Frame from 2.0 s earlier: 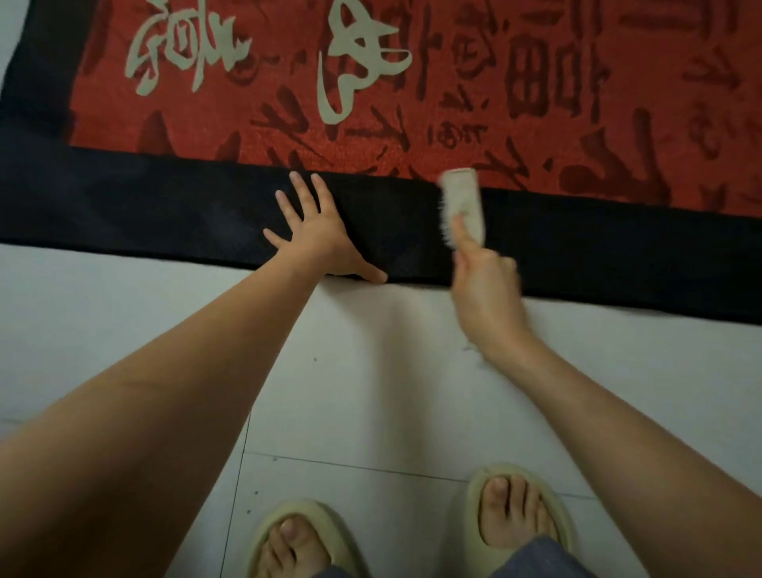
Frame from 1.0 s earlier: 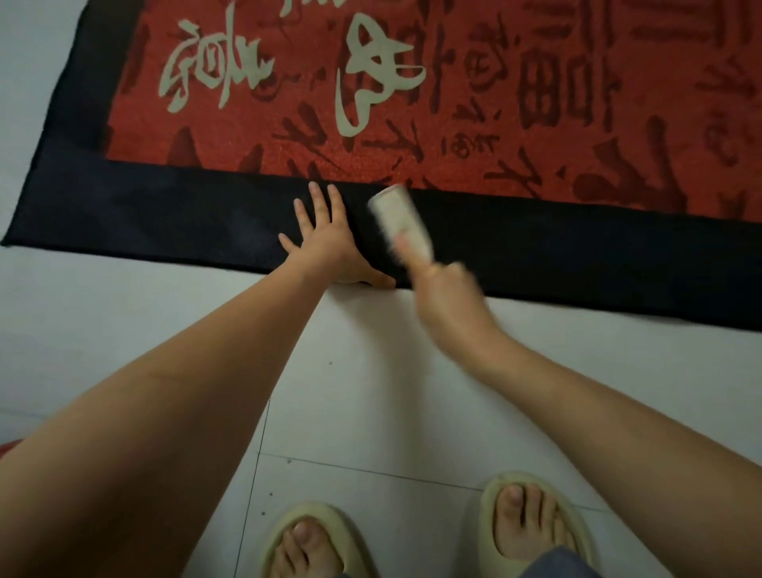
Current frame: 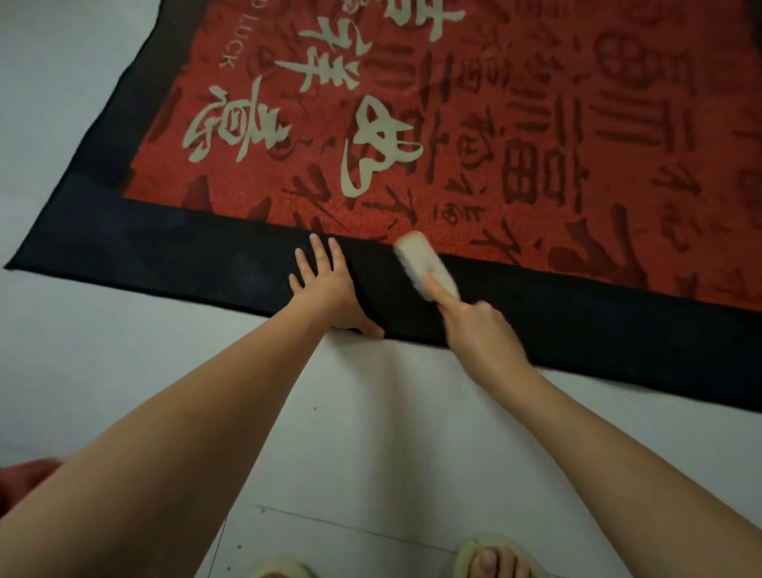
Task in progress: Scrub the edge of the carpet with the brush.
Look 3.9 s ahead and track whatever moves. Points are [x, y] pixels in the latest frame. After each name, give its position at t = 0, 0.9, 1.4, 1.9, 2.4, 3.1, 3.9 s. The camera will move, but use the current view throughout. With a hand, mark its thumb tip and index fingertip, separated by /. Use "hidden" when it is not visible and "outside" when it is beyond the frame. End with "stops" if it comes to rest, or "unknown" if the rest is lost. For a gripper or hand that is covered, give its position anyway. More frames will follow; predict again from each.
white scrub brush: [426, 267] [479, 276] [459, 265] [379, 233] [373, 271] [406, 281] [449, 273]
left hand: [381, 333]/[327, 240] [409, 328]/[341, 237] [395, 307]/[353, 242] [344, 261]/[328, 210] [328, 256]/[337, 214] [369, 278]/[368, 229] [401, 328]/[384, 237]
right hand: [453, 312]/[425, 269] [496, 317]/[477, 276] [480, 302]/[468, 258] [401, 264]/[385, 229] [417, 305]/[385, 262] [432, 318]/[410, 279] [463, 313]/[450, 271]

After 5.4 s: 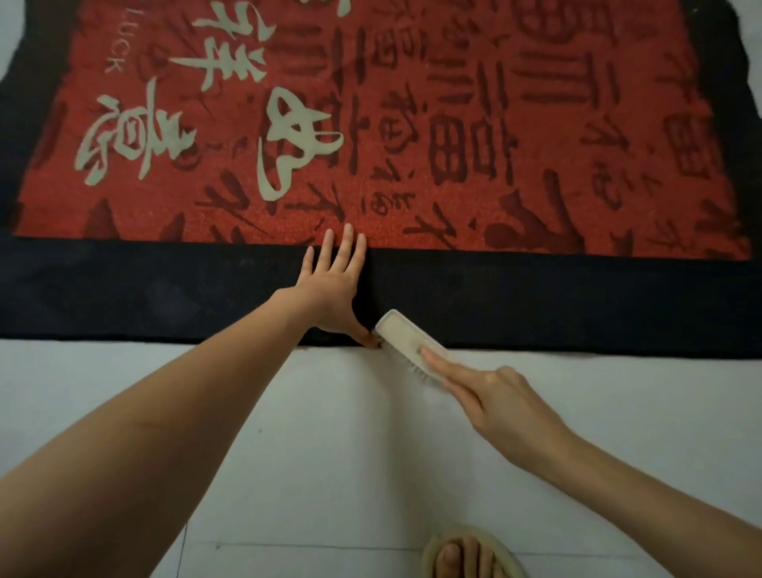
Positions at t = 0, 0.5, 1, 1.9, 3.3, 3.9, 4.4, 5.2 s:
white scrub brush: [412, 344] [534, 260] [475, 291] [447, 285] [468, 256] [450, 268] [481, 233] [443, 274]
left hand: [376, 347]/[362, 234] [413, 337]/[388, 222] [460, 317]/[432, 215] [451, 336]/[423, 221] [456, 341]/[422, 223] [455, 336]/[407, 222] stops
right hand: [445, 375]/[420, 338] [546, 307]/[537, 260] [481, 344]/[479, 285] [451, 332]/[442, 281] [476, 306]/[461, 256] [459, 317]/[448, 266] [493, 278]/[482, 232] [457, 311]/[442, 270]

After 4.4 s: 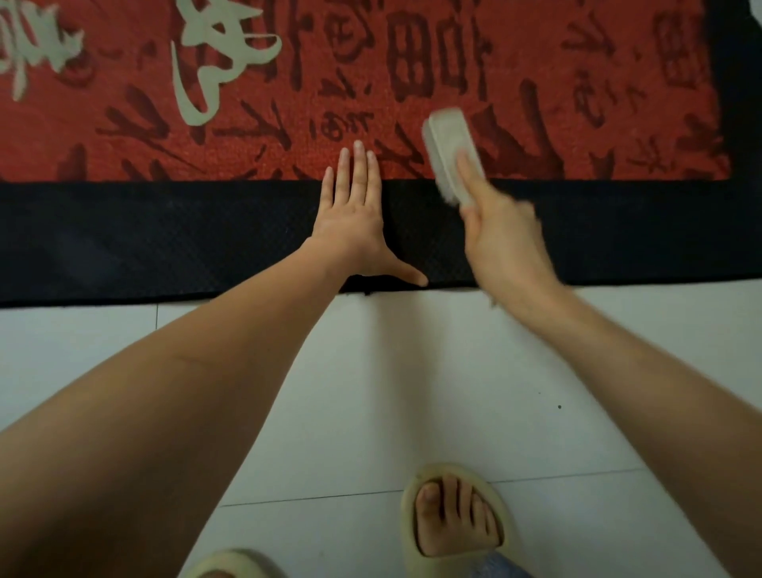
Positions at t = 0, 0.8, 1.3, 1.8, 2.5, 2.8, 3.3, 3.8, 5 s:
white scrub brush: [454, 156] [413, 207] [432, 159] [409, 269] [383, 281] [401, 268] [477, 266] [178, 208] [121, 187]
left hand: [428, 279]/[367, 149] [427, 278]/[368, 151] [426, 280]/[369, 152] [407, 291]/[368, 159] [362, 286]/[356, 180] [359, 288]/[353, 181] [363, 291]/[356, 183] [216, 271]/[71, 209] [220, 276]/[70, 221]
right hand: [469, 208]/[455, 154] [429, 249]/[411, 204] [447, 204]/[429, 164] [440, 305]/[413, 267] [418, 331]/[394, 274] [439, 324]/[414, 264] [482, 322]/[468, 263] [227, 239]/[179, 203] [175, 209]/[132, 194]

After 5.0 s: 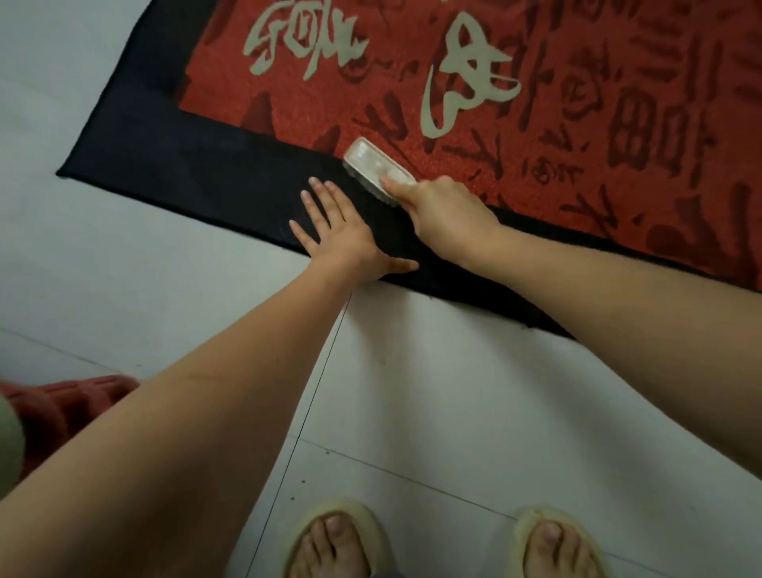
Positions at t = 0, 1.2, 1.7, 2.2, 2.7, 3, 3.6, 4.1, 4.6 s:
white scrub brush: [379, 172] [436, 125] [453, 159] [364, 174] [424, 201] [390, 190] [326, 174] [388, 193] [418, 200]
left hand: [418, 266]/[323, 185] [417, 271]/[340, 181] [408, 267]/[366, 181] [410, 272]/[316, 179] [418, 276]/[315, 184] [420, 274]/[312, 184] [421, 278]/[310, 191] [426, 278]/[316, 190] [428, 280]/[319, 192]
right hand: [411, 202]/[380, 178] [447, 170]/[435, 128] [460, 203]/[453, 159] [398, 205]/[364, 174] [463, 218]/[427, 197] [436, 212]/[399, 191] [363, 193]/[330, 172] [431, 217]/[397, 195] [458, 224]/[423, 201]

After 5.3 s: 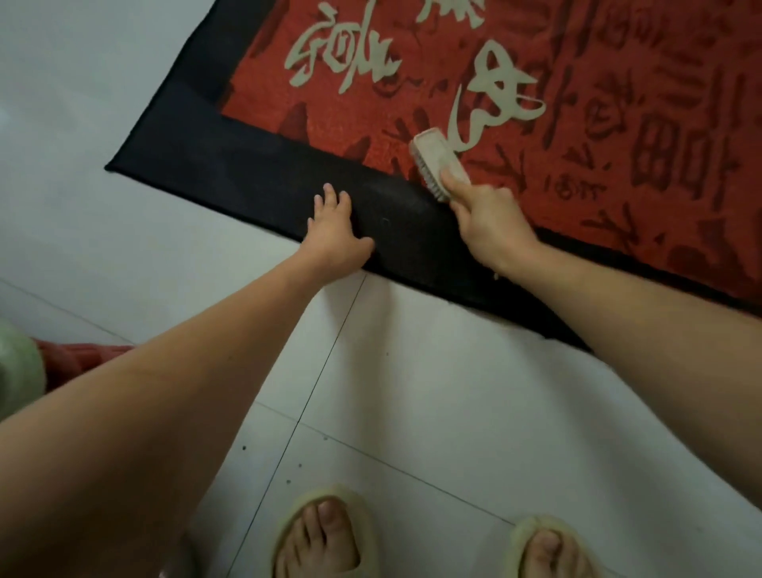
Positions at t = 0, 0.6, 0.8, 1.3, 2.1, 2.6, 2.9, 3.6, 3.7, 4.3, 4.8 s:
white scrub brush: [438, 164] [448, 195] [343, 270] [382, 170] [396, 180] [359, 233] [331, 203] [402, 165] [373, 172] [375, 180] [340, 209]
left hand: [371, 248]/[339, 189] [338, 217]/[340, 195] [320, 214]/[314, 175] [365, 260]/[273, 175] [366, 263]/[277, 176] [366, 259]/[267, 177] [365, 259]/[267, 179] [364, 257]/[264, 177] [371, 260]/[273, 182] [375, 255]/[274, 191] [373, 258]/[261, 194]
right hand: [451, 204]/[434, 173] [450, 241]/[434, 216] [377, 306]/[344, 273] [411, 211]/[380, 173] [429, 218]/[397, 181] [383, 278]/[359, 237] [356, 239]/[331, 204] [427, 208]/[411, 172] [396, 204]/[381, 172] [400, 211]/[377, 181] [374, 238]/[343, 211]

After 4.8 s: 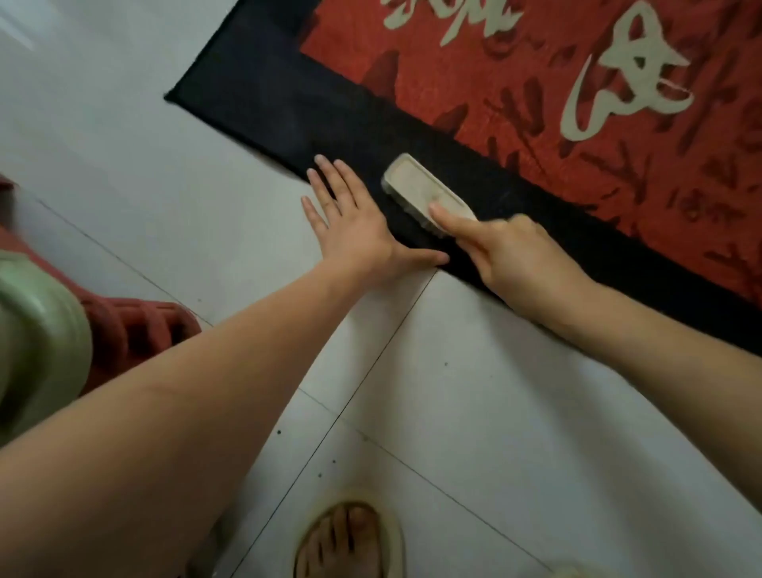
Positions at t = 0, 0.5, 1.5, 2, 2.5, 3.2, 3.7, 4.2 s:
white scrub brush: [426, 197] [439, 217] [416, 198] [410, 238] [499, 194] [479, 224] [532, 224] outside
left hand: [449, 257]/[335, 162] [453, 264]/[341, 168] [445, 262]/[342, 160] [358, 221]/[354, 167] [357, 206]/[352, 167] [441, 241]/[447, 190] [427, 220]/[443, 193] outside/[737, 260]
right hand: [459, 237]/[428, 199] [470, 254]/[438, 217] [440, 242]/[413, 197] [444, 285]/[414, 244] [504, 245]/[487, 201] [489, 271]/[477, 226] [542, 273]/[527, 240] outside

